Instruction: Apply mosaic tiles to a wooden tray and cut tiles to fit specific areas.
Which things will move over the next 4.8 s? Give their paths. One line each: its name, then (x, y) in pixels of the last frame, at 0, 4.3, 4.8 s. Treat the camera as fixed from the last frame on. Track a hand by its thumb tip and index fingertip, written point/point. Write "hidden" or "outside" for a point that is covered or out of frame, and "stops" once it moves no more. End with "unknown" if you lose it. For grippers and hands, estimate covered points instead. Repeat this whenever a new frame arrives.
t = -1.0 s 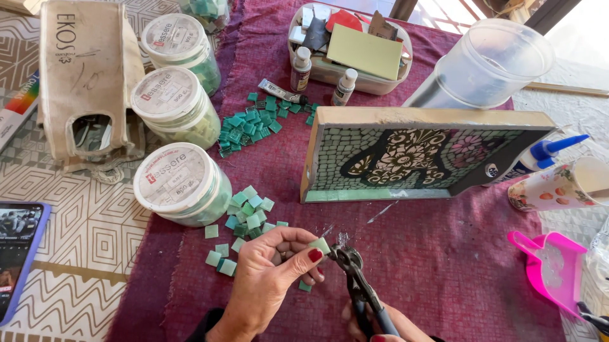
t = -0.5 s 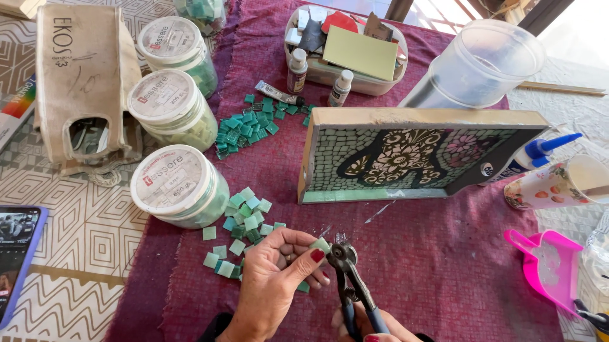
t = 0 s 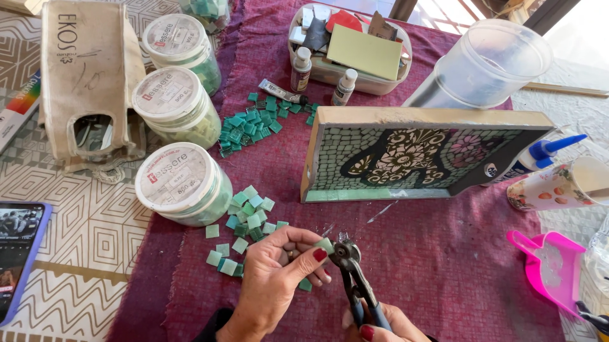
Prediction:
blue-handled tile nippers: (358, 284) (398, 281) (398, 281)
pale green mosaic tile: (324, 246) (400, 191) (396, 190)
right hand: (366, 333)/(347, 329) (409, 213)/(403, 193) (426, 223)/(423, 219)

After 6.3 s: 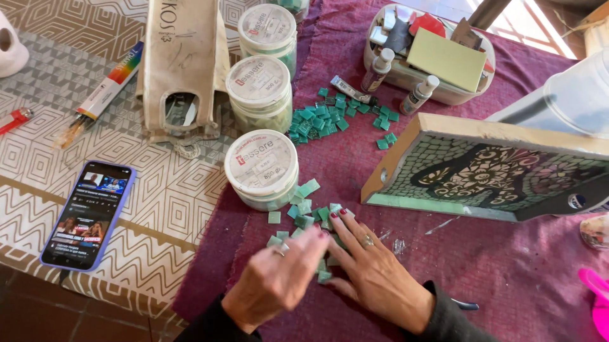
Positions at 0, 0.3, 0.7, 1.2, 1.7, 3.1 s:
pale green mosaic tile: hidden hidden hidden (346, 248) (351, 245) (498, 207)
left hand: (317, 251)/(323, 236) (301, 223)/(307, 201) (320, 233)/(329, 207) (342, 278)/(344, 283) (346, 273)/(348, 275) unknown
right hand: (328, 281)/(325, 233) (341, 310)/(336, 266) (344, 309)/(341, 272) (354, 299)/(349, 271) (358, 290)/(355, 270) (516, 221)/(505, 221)

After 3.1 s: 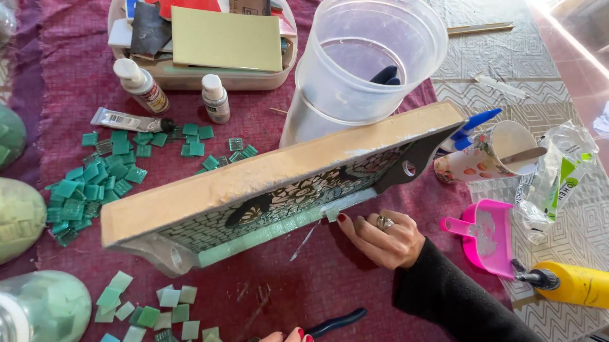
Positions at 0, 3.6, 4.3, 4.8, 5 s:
pale green mosaic tile: (332, 215) (336, 204) (328, 228) (318, 252) (324, 257)
right hand: (351, 230)/(346, 226) (343, 222)/(329, 210) (349, 230)/(338, 227) (329, 271)/(321, 256) (341, 292)/(330, 274)

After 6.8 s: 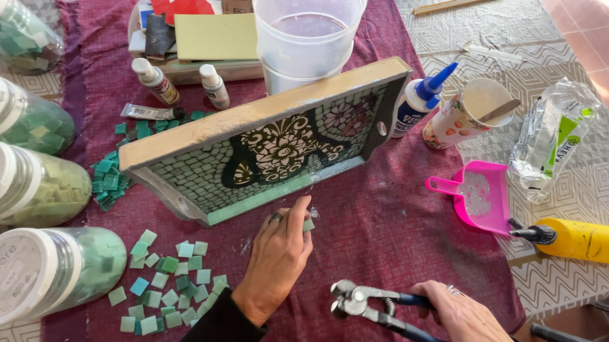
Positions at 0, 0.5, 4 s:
blue-handled tile nippers: (381, 307) (323, 279) (324, 288)
pale green mosaic tile: (307, 224) (240, 253) (254, 268)
left hand: (303, 235)/(308, 197) (246, 263)/(205, 258) (243, 278)/(225, 236)
right hand: (422, 327)/(418, 295) (354, 325)/(319, 321) (321, 321)/(316, 314)

